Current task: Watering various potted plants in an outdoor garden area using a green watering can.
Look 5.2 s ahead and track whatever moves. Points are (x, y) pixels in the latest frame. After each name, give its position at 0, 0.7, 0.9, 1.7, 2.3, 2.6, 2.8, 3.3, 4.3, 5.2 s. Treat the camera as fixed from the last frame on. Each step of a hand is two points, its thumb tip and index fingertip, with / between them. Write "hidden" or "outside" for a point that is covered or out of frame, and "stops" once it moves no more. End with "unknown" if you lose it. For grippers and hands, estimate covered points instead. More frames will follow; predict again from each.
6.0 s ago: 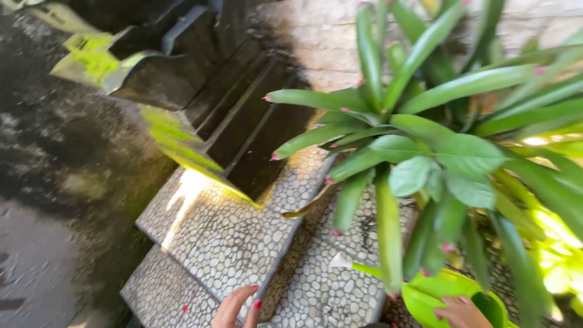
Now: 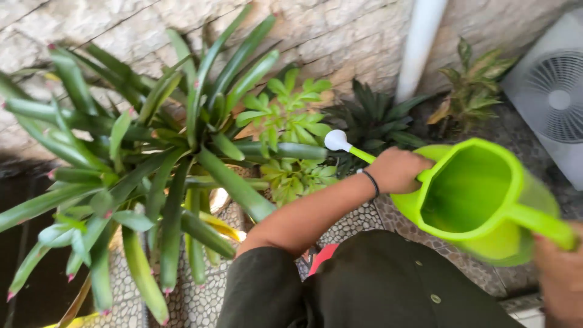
green watering can: (478, 200) (450, 188) (453, 169) (557, 123) (522, 119) (452, 123) (424, 136) (459, 128) (475, 143) (461, 130)
left hand: (415, 182)/(426, 175) (413, 166)/(425, 162) (413, 145)/(426, 144) (512, 107)/(526, 104) (477, 114)/(488, 109) (415, 137)/(420, 130) (390, 156)/(391, 146) (418, 132)/(428, 124) (441, 154)/(443, 145) (423, 142)/(425, 135)
right hand: (559, 219)/(557, 233) (482, 238)/(476, 212) (485, 217)/(476, 199) outside (582, 145)/(560, 129) (496, 139)/(484, 133) (461, 139)/(443, 137) (508, 149)/(492, 138) (518, 152)/(496, 150) (487, 140)/(484, 144)

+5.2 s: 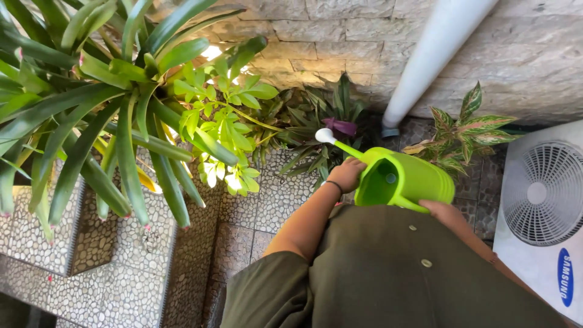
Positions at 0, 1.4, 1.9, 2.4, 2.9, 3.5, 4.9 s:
green watering can: (401, 181) (533, 242) (477, 202) (386, 200) (367, 195) (417, 142) (354, 131)
left hand: (359, 175)/(367, 169) (338, 207)/(334, 200) (322, 218)/(319, 209) (296, 232)/(299, 218) (283, 231)/(284, 217) (337, 201)/(335, 187) (304, 172)/(302, 158)
right hand: (416, 203)/(417, 203) (555, 252)/(571, 249) (503, 216)/(516, 210) (398, 209)/(417, 210) (379, 205)/(399, 189) (435, 145)/(450, 142) (359, 127)/(374, 128)

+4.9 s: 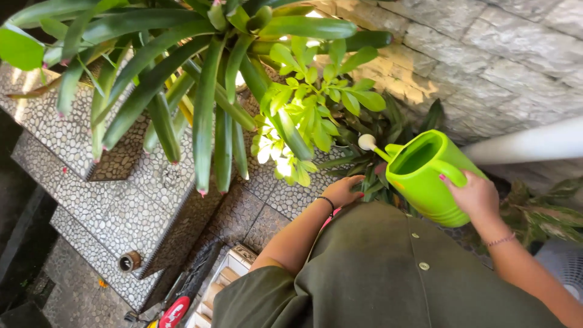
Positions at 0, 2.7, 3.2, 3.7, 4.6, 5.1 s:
green watering can: (433, 177) (422, 104) (451, 108) (561, 216) (490, 284) (455, 266)
left hand: (363, 194)/(363, 177) (338, 45)/(342, 32) (359, 45)/(362, 25) (491, 149)/(512, 133) (461, 230)/(475, 228) (436, 218)/(447, 214)

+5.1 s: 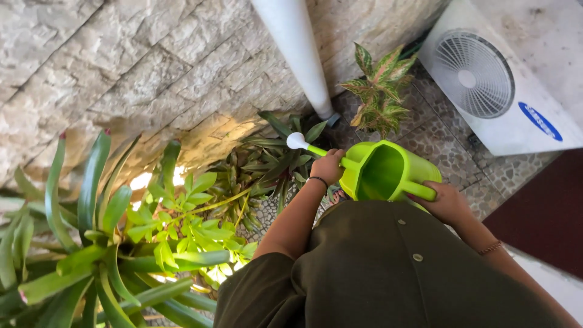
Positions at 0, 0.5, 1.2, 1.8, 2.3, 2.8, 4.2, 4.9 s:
green watering can: (387, 174) (424, 176) (511, 139) (515, 119) (498, 101) (498, 117) (514, 105) (474, 66)
left hand: (343, 167)/(345, 157) (380, 155)/(384, 145) (457, 133)/(456, 121) (458, 108)/(462, 97) (449, 97)/(451, 86) (450, 114)/(449, 102) (467, 96)/(468, 83) (426, 79)/(423, 65)
right hand: (409, 197)/(419, 197) (437, 211)/(449, 209) (555, 165)/(550, 165) (558, 149)/(553, 143) (539, 122)/(537, 119) (542, 139)/(540, 135) (550, 137)/(545, 132) (514, 88)/(520, 88)

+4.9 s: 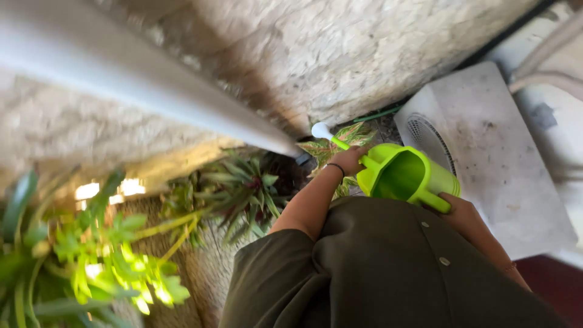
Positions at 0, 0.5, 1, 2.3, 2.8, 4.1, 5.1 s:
green watering can: (405, 174) (390, 189) (338, 211) (293, 203) (308, 172) (301, 175) (272, 193)
left hand: (367, 169)/(370, 152) (359, 201)/(350, 188) (317, 234)/(305, 226) (272, 225)/(264, 219) (284, 190)/(277, 183) (278, 188)/(274, 180) (254, 222)/(248, 215)
right hand: (426, 211)/(434, 210) (432, 202)/(431, 193) (377, 218)/(373, 200) (332, 205)/(328, 190) (350, 168)/(346, 159) (343, 178)/(339, 171) (307, 185)/(304, 176)

